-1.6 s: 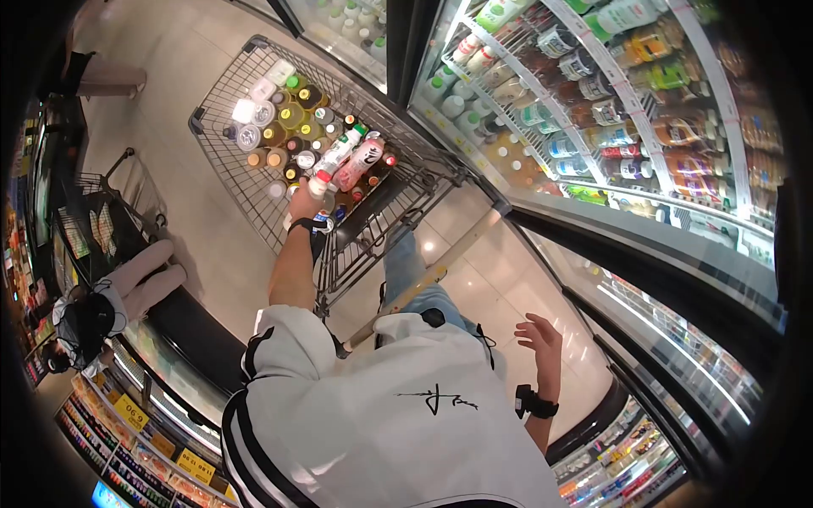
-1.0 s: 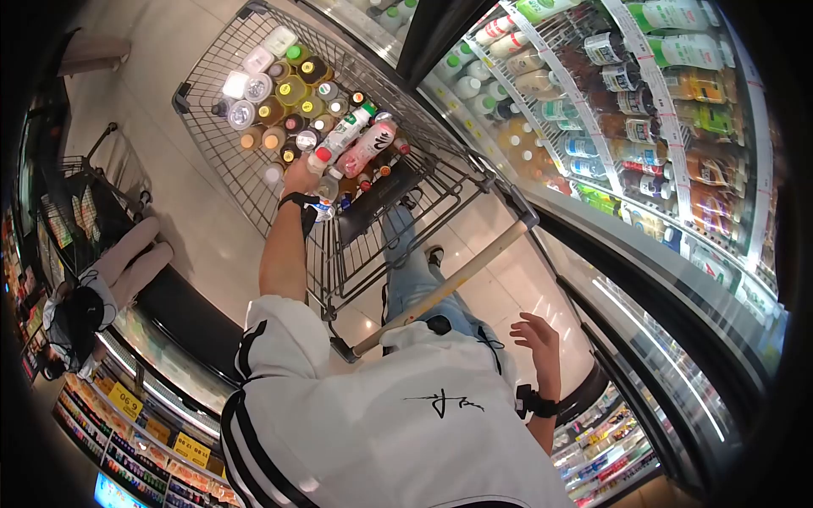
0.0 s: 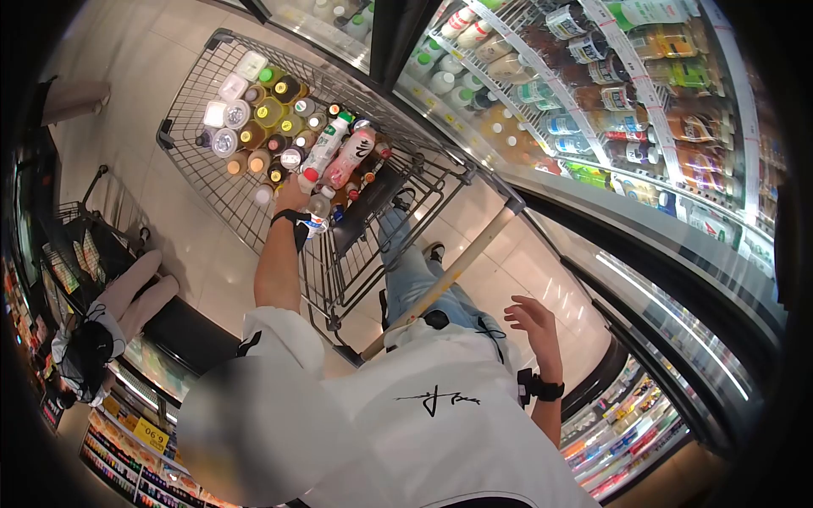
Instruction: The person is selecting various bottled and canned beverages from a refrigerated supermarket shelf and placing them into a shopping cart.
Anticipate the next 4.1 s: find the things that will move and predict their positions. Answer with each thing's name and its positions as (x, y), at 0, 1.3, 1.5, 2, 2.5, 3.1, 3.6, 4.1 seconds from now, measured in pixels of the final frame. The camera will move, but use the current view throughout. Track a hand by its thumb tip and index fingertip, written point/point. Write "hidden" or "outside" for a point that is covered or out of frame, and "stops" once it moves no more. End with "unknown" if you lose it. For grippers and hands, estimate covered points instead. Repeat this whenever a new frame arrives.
red and white peanut milk bottle: hidden (712, 356) (712, 356) (712, 356) (712, 356) (709, 301) (702, 319) (685, 407)
black-framed glass fridge door: (648, 286) (648, 286) (694, 289) (691, 300) (623, 400) (611, 424) (617, 423) (620, 420)
left hand: (304, 191)/(298, 176) (373, 121)/(368, 122) (459, 147)/(451, 154) (596, 280)/(583, 280) (666, 327)/(671, 320) (699, 296)/(711, 275) (694, 307)/(705, 299) (674, 376)/(672, 373)
right hand: (518, 306)/(514, 296) (678, 340)/(694, 349) (700, 325)/(709, 332) (689, 336)/(685, 344) (584, 442)/(590, 432) (564, 462)/(561, 458) (564, 465)/(564, 459) (563, 458)/(560, 452)

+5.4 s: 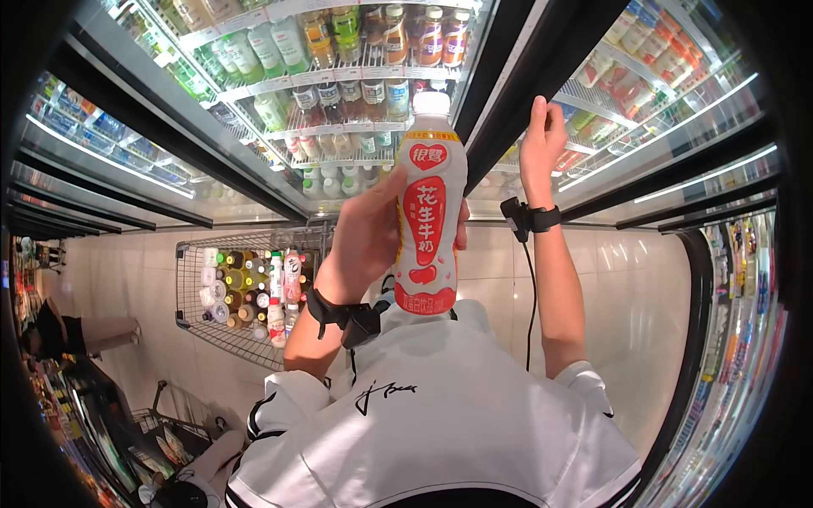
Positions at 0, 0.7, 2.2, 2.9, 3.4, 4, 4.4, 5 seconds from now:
red and white peanut milk bottle: (428, 210) (436, 181) (462, 211) (471, 209) (461, 202) (466, 201) (468, 206) (468, 209)
black-framed glass fridge door: (622, 108) (612, 123) stops
left hand: (401, 157)/(460, 172) (423, 159)/(439, 144) (442, 163)/(458, 145) (425, 159)/(459, 148) (422, 155)/(455, 143) (424, 151)/(452, 148) (421, 149)/(454, 149) (417, 152)/(452, 149)
right hand: (546, 97)/(539, 115) (443, 244)/(449, 188) (460, 294)/(437, 224) (459, 296)/(443, 218) (458, 293)/(437, 216) (462, 299)/(437, 217) (467, 306)/(438, 218) (461, 307)/(437, 217)

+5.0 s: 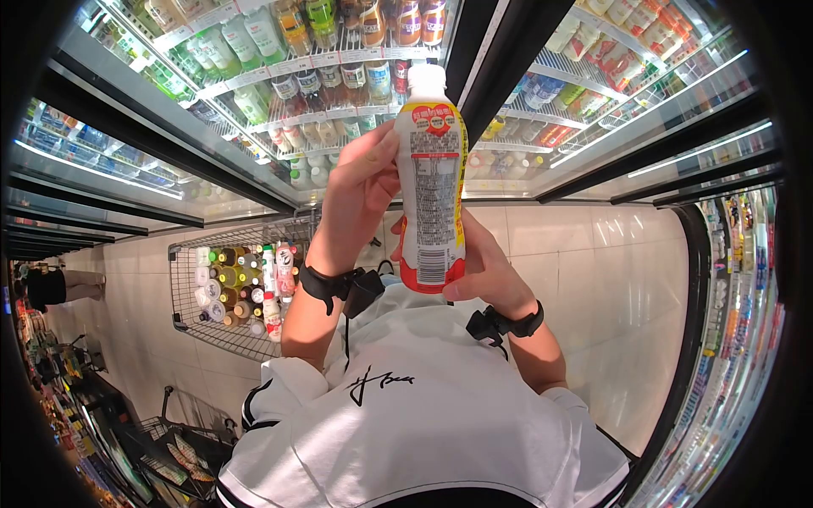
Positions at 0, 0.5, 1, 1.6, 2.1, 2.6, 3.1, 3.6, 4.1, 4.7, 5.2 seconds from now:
red and white peanut milk bottle: (431, 184) (425, 183) (415, 182) (434, 188) (438, 191) (440, 194) (435, 202) (409, 209) (371, 208) (250, 272) (268, 264)
left hand: (386, 131)/(425, 125) (398, 143)/(409, 113) (410, 150)/(401, 111) (397, 141)/(406, 116) (411, 157)/(412, 117) (441, 185)/(431, 128) (458, 206)/(420, 131) (411, 179)/(418, 138) (386, 198)/(361, 163) (253, 280)/(238, 261) (275, 262)/(260, 256)
right hand: (446, 292)/(416, 198) (454, 264)/(409, 203) (434, 243)/(405, 201) (472, 241)/(401, 213) (450, 253)/(406, 212) (434, 258)/(425, 205) (434, 268)/(413, 211) (413, 283)/(404, 215) (382, 264)/(384, 218) (382, 249)/(378, 232) (368, 262)/(371, 251)

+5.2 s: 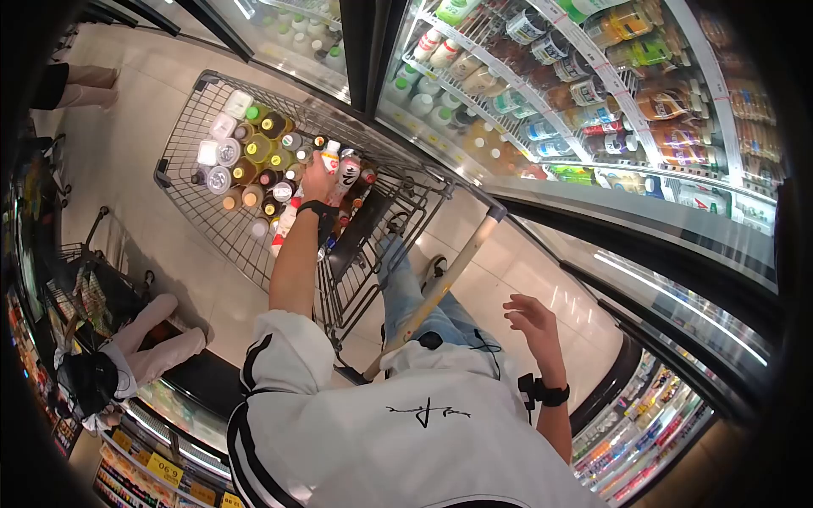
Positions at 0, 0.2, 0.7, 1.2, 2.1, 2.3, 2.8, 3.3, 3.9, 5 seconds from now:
wire shopping cart: (311, 197) (311, 197) (311, 197) (311, 197) (370, 304) (367, 266) (362, 300) (375, 280) (367, 269) (450, 299)
red and white peanut milk bottle: (325, 170) (333, 165) (324, 166) (323, 164) (308, 155) stops
left hand: (334, 173)/(319, 153) (338, 164)/(327, 144) (327, 173)/(321, 152) (336, 176)/(321, 154) (443, 306)/(437, 292) (427, 276)/(419, 272) (438, 299)/(427, 301) (442, 299)/(431, 303) (420, 283)/(416, 273) (467, 318)/(461, 325)
right hand: (512, 312)/(513, 295) (510, 313)/(509, 297) (509, 322)/(509, 307) (505, 337)/(505, 323) (521, 425)/(524, 413) (526, 431)/(531, 420) (549, 415)/(550, 407) (566, 389)/(557, 392) (587, 389)/(589, 397) (609, 380)/(606, 389)

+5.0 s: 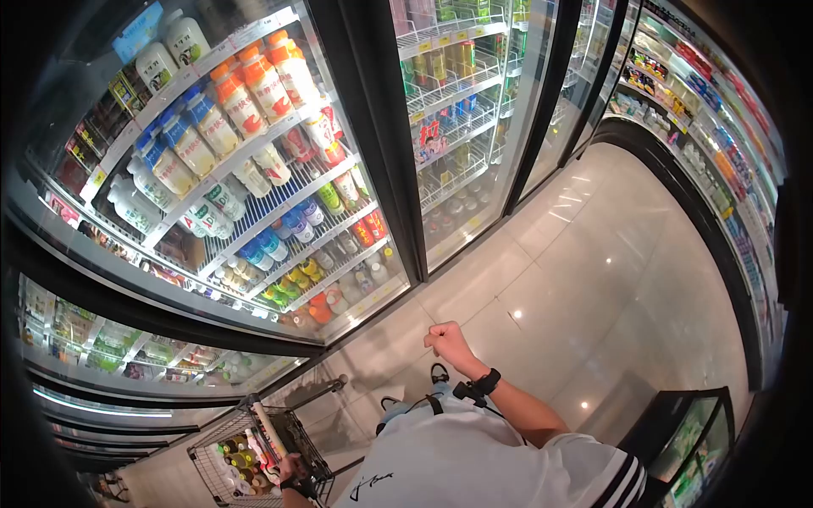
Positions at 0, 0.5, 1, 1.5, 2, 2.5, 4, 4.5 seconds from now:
wire shopping cart: (254, 457) (265, 456) (264, 443) (291, 428) (321, 423) (347, 420) (339, 400) (338, 404)
black-framed glass fridge door: (464, 114) (464, 114) (464, 114) (464, 114) (464, 114) (464, 114) (464, 77) (497, 83)
left hand: (296, 453)/(296, 459) (321, 448)/(325, 454) (346, 437)/(340, 444) (362, 417)/(357, 427) (373, 407)/(373, 412) (405, 388)/(408, 393) (430, 350)/(427, 355) (428, 350)/(420, 359)
right hand: (423, 337)/(439, 345) (402, 272)/(404, 282) (395, 301)/(394, 307) (425, 277)/(423, 281) (509, 220)/(506, 223) (439, 179)/(432, 155) (401, 158)/(401, 149) (445, 186)/(445, 178)

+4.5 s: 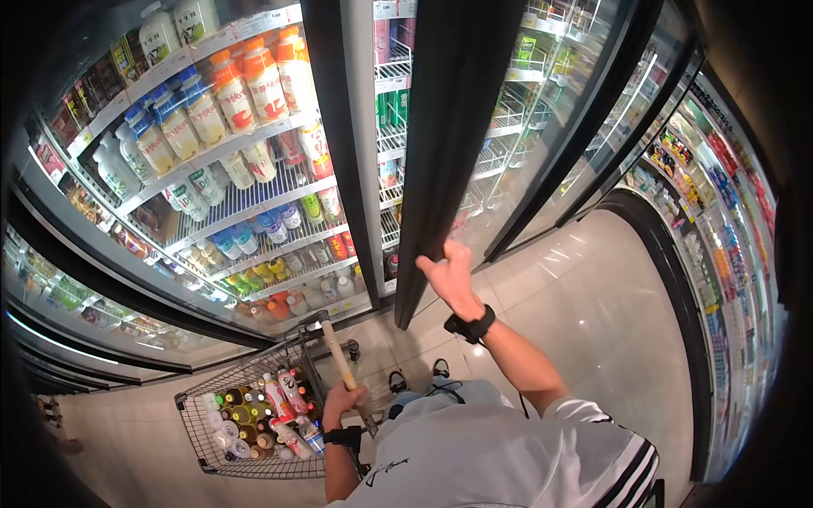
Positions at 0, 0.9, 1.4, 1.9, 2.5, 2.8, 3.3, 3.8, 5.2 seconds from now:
wire shopping cart: (264, 413) (259, 366) stops
black-framed glass fridge door: (514, 140) (620, 222) (619, 228) (617, 229) (614, 232) (608, 229) (575, 188) (471, 164) (433, 208)
green beer can: hidden hidden hidden hidden (410, 118) (453, 144) (346, 305) (358, 342) (377, 338)
left hand: (365, 385)/(356, 390) (402, 105)/(382, 97) (362, 92)/(359, 86) (382, 92)/(373, 88) (419, 120)/(404, 101) (466, 146)/(448, 119) (293, 256)/(322, 254) (291, 308)/(321, 296) (334, 330)/(333, 301)
right hand: (417, 246)/(419, 236) (595, 343)/(606, 334) (612, 347)/(603, 353) (616, 342)/(604, 356) (592, 346)/(599, 341) (585, 342)/(586, 331) (495, 276)/(478, 274) (397, 216)/(401, 220) (401, 355)/(371, 327)

